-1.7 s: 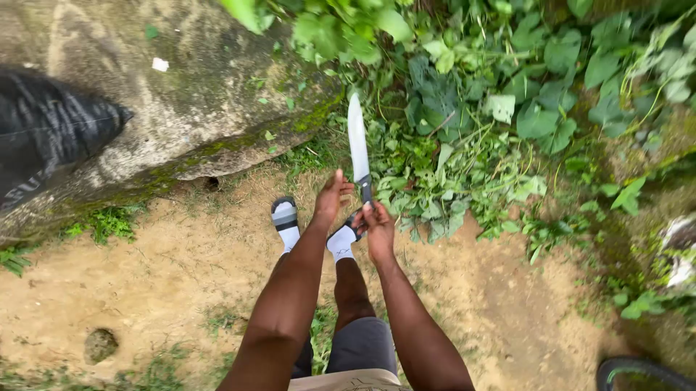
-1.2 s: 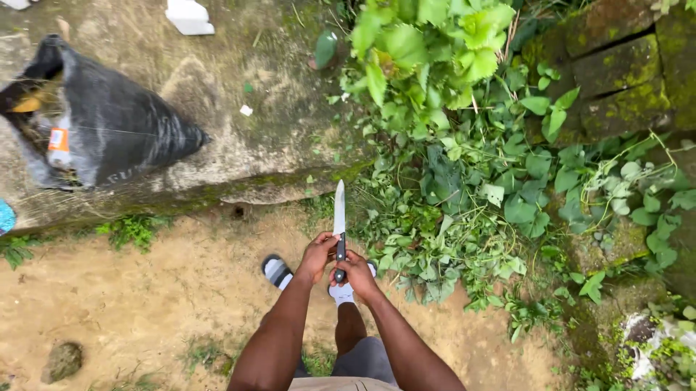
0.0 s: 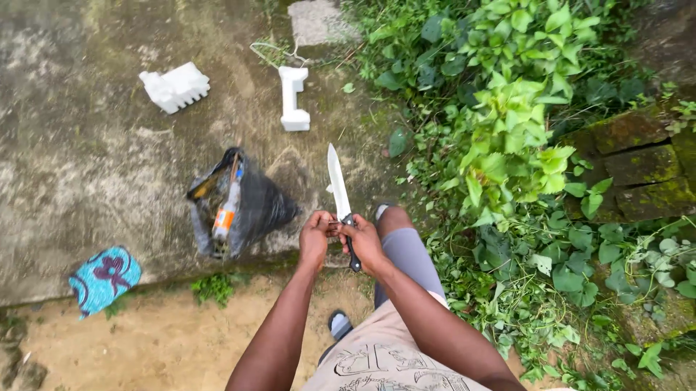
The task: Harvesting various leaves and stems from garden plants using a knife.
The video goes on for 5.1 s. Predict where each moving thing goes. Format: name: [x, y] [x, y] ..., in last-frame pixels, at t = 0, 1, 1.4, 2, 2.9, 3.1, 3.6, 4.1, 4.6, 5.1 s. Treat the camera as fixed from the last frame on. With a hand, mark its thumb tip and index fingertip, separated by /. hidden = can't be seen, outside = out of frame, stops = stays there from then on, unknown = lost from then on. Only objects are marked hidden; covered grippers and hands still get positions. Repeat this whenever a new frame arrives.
black-handled kitchen knife: [344, 209] outside outside outside outside outside outside outside outside outside
left hand: [325, 213]/[334, 217] outside outside outside outside outside outside outside outside outside
right hand: [340, 226]/[341, 224] outside outside outside outside outside outside outside outside outside

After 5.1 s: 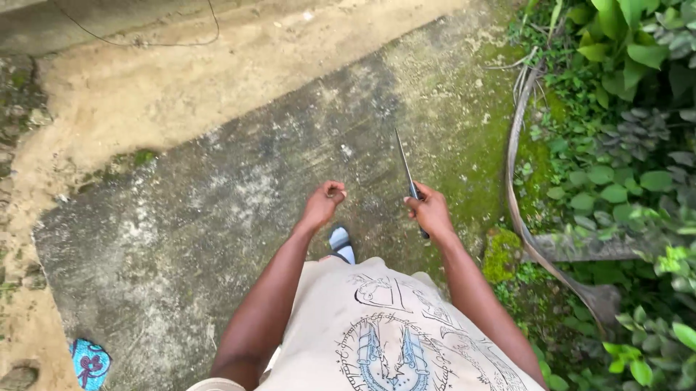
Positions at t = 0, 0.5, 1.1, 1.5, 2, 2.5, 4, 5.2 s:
black-handled kitchen knife: [411, 182] [406, 123] [452, 22] outside outside outside outside outside
left hand: [344, 195]/[342, 189] [364, 125]/[361, 122] [412, 37]/[407, 38] outside outside outside outside outside
right hand: [405, 198]/[408, 181] [406, 138]/[404, 130] [458, 26]/[453, 29] outside outside outside outside outside

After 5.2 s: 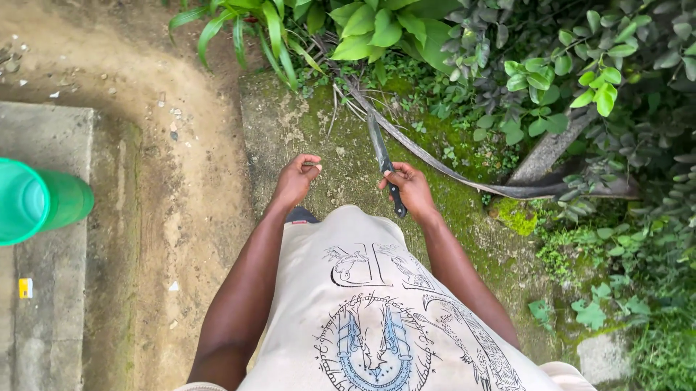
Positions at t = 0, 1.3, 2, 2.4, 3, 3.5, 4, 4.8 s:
black-handled kitchen knife: [384, 163] [361, 47] outside outside outside outside outside outside
left hand: [320, 167]/[319, 161] [299, 42]/[302, 40] outside outside outside outside outside outside
right hand: [387, 171]/[383, 168] [354, 75]/[365, 56] outside outside outside outside outside outside/[364, 11]

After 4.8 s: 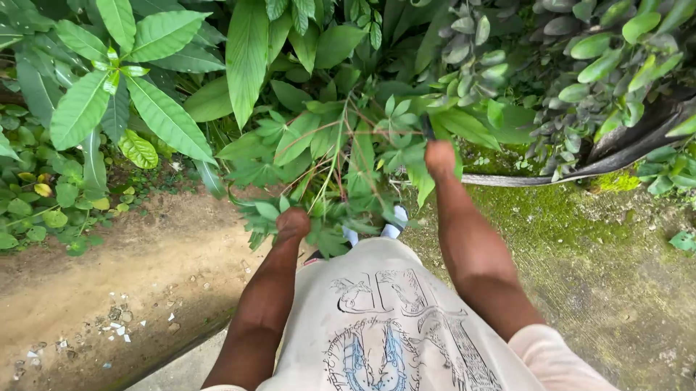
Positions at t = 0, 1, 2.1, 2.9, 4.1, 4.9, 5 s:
black-handled kitchen knife: [427, 127] [393, 154] [436, 128] [377, 235] [219, 250] [188, 191] [178, 174]
cassava branch with palmate leaves: [332, 161] [345, 138] [479, 143] [456, 145] [456, 145] hidden hidden
left hand: [304, 218]/[302, 216] [350, 186]/[338, 175] [348, 205]/[342, 188] [345, 259]/[341, 243] [221, 256]/[221, 244] [171, 238]/[171, 228] [157, 227]/[151, 215]
right hand: [431, 139]/[432, 148] [395, 179]/[399, 177] [434, 166]/[433, 169] [386, 260]/[384, 262] [231, 262]/[232, 269] [192, 219]/[199, 212] [185, 202]/[190, 195]

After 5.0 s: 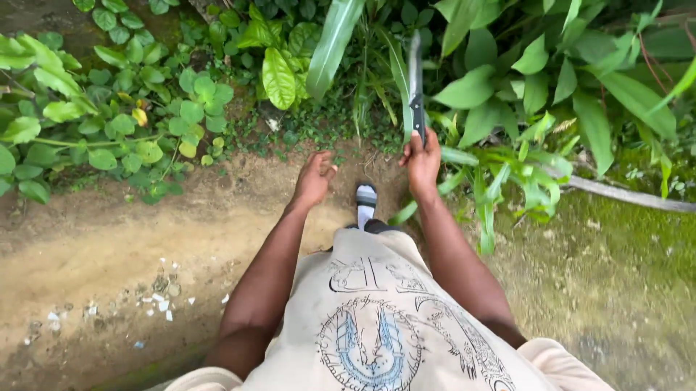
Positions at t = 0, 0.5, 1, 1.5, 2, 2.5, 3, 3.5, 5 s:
black-handled kitchen knife: [416, 92] [361, 1] [257, 34] [243, 50] [339, 62] [324, 95] [298, 80] [287, 89] [337, 140]
corn stalk with reddish stem: [364, 33] [364, 33] outside [194, 34] [187, 59] [184, 82] [179, 81] [203, 95] [222, 74]
left hand: [335, 168]/[329, 152] [316, 85]/[302, 61] [235, 57]/[210, 17] [218, 53]/[198, 17] [209, 66]/[189, 43] [214, 85]/[195, 66] [217, 67]/[187, 55] [262, 96]/[252, 79] [275, 64]/[276, 61]
right hand: [414, 132]/[414, 127] [367, 30]/[374, 19] [265, 61]/[276, 50] [252, 78]/[263, 76] [325, 89]/[332, 95] [320, 120]/[326, 127] [299, 99]/[309, 97] [290, 112]/[296, 113] [331, 154]/[335, 158]

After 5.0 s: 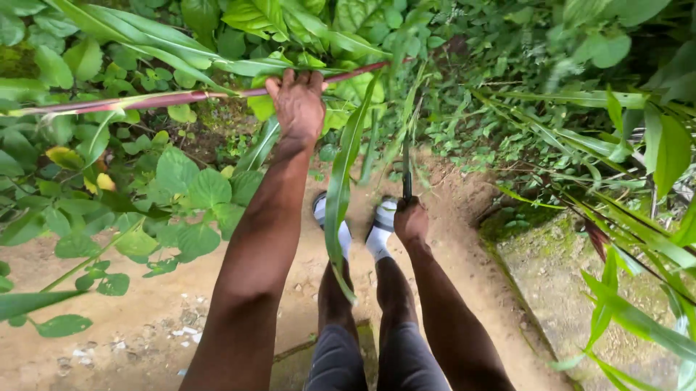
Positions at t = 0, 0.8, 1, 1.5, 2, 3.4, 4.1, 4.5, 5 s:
black-handled kitchen knife: [407, 168] [442, 121] [453, 107] [464, 104] [425, 114] [426, 156] [450, 120] [449, 176] [594, 192]
corn stalk with reddish stem: [212, 95] [211, 49] [217, 49] [228, 61] [230, 64] [236, 79] stops
long narrow corn leaf: [341, 179] [341, 179] [341, 179] [341, 179] [341, 179] [245, 166] [286, 196] [325, 179] [344, 182]
left hand: [314, 78]/[314, 72] [337, 57]/[334, 49] [343, 57]/[343, 48] [350, 58]/[350, 50] [347, 72]/[348, 59] [310, 105]/[308, 101] [338, 146]/[326, 131] [380, 191]/[364, 169] [433, 233]/[427, 212]
right hand: [401, 194]/[406, 197] [480, 121]/[484, 126] [453, 130]/[464, 135] [471, 124]/[477, 129] [461, 136]/[463, 119] [459, 174]/[452, 158] [477, 154]/[483, 138] [470, 222]/[470, 214] [562, 277]/[552, 270]

